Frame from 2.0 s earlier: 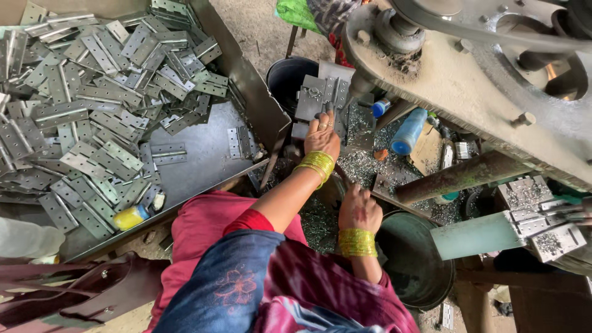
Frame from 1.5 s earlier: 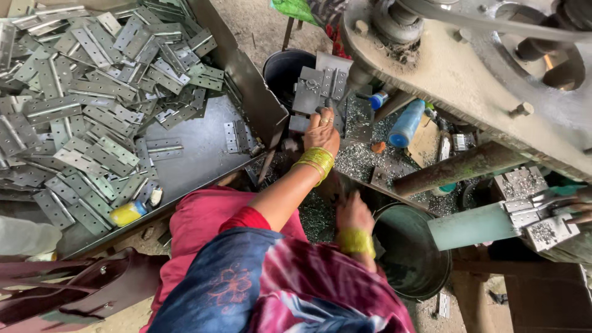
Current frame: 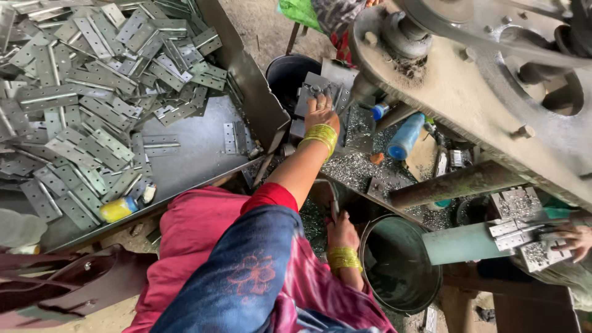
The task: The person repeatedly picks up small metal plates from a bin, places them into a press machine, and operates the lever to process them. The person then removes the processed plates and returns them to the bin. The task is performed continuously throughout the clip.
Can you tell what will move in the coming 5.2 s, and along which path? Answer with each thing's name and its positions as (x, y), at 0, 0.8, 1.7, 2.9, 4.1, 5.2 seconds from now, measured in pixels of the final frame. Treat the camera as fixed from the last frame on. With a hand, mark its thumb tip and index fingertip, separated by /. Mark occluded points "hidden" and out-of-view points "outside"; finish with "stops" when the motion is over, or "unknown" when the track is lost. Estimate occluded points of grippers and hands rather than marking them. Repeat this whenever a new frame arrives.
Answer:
bent metal press lever: (332, 198) (341, 173) (332, 198) (334, 198) (359, 172) (331, 201)
steel hinge plate: (335, 97) (331, 129) (329, 123) (328, 96) (243, 179) (337, 97)
left hand: (330, 121)/(330, 111) (328, 141)/(330, 126) (327, 140)/(325, 135) (337, 122)/(331, 116) (249, 185)/(244, 172) (329, 140)/(323, 134)
right hand: (328, 221)/(340, 217) (351, 190)/(356, 180) (333, 214)/(342, 215) (329, 215)/(340, 217) (258, 191)/(254, 186) (333, 215)/(342, 210)

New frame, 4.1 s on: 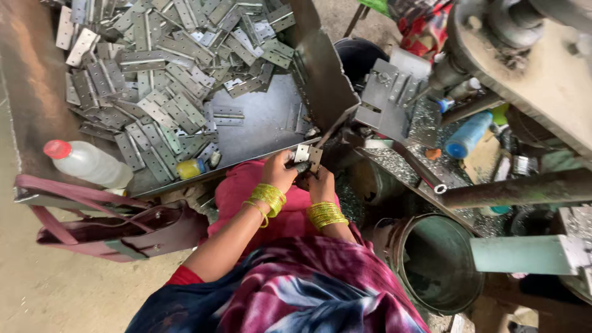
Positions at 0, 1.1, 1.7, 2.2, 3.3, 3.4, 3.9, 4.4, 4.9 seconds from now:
bent metal press lever: (416, 166) (377, 193) (385, 186) (387, 184) (398, 166) (397, 165) (382, 189) stops
steel hinge plate: (308, 156) (414, 85) (419, 58) (419, 58) (419, 58) (419, 58) (419, 58) hidden hidden
steel hinge plate: hidden hidden (399, 99) (399, 86) (392, 121) (390, 115) (392, 108) (397, 99) (398, 89)
left hand: (302, 165)/(298, 152) (386, 130)/(381, 123) (392, 120)/(387, 115) (393, 111)/(390, 100) (382, 138)/(377, 132) (381, 136)/(376, 130) (384, 129)/(382, 121) (386, 127)/(385, 116) (385, 115)/(384, 110)
right hand: (307, 172)/(304, 167) (377, 206)/(387, 203) (378, 205)/(386, 207) (378, 205)/(388, 208) (401, 171)/(411, 169) (399, 171)/(409, 168) (375, 206)/(384, 209) stops

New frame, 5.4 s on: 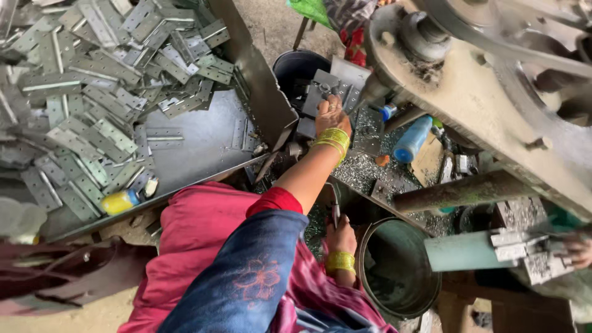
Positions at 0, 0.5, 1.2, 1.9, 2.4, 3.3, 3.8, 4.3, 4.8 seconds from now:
bent metal press lever: (335, 200) (342, 176) (342, 176) (345, 180) (337, 198) (334, 199) (337, 198) (340, 193) (340, 193)
steel hinge plate: (344, 97) (269, 151) (201, 146) (234, 144) stops
steel hinge plate: (165, 138) (165, 138) (249, 120) (343, 100) (345, 95) (346, 96) (347, 82) (347, 70) (347, 70)
steel hinge plate: hidden hidden hidden hidden hidden (341, 125) (342, 110) (342, 100) (343, 99)
left hand: (345, 118)/(341, 111) (264, 152)/(267, 145) (198, 149)/(192, 138) (336, 138)/(334, 130) (337, 136)/(333, 132) (331, 143)/(328, 141) (337, 130)/(337, 126) (337, 129)/(336, 124) (336, 127)/(336, 116)
right hand: (333, 215)/(343, 216) (378, 187)/(381, 182) (383, 165)/(384, 163) (348, 193)/(359, 188) (332, 210)/(344, 208) (334, 210)/(343, 213) stops

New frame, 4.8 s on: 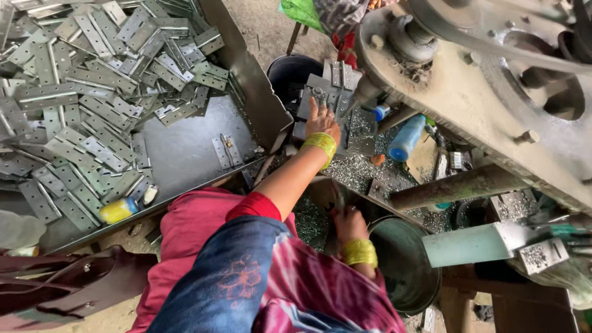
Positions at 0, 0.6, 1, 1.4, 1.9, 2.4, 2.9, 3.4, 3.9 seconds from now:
bent metal press lever: (337, 194) (331, 201) (346, 191) (339, 176) (332, 200) (333, 197) (337, 193) (340, 192) (341, 198)
steel hinge plate: (337, 102) (337, 98) (327, 143) (332, 128) (331, 121) (330, 116) (337, 102) (332, 96) (289, 149)
left hand: (331, 129)/(330, 118) (337, 117)/(335, 111) (328, 152)/(335, 144) (326, 144)/(325, 138) (330, 140)/(327, 137) (333, 136)/(331, 130) (333, 127)/(332, 117) (334, 122)/(333, 114) (281, 154)/(288, 143)
right hand: (332, 214)/(339, 218) (325, 218)/(335, 221) (365, 183)/(390, 172) (350, 183)/(363, 175) (329, 216)/(341, 215) (333, 215)/(340, 217) (332, 213)/(340, 212) (336, 213)/(345, 214) (364, 201)/(368, 198)

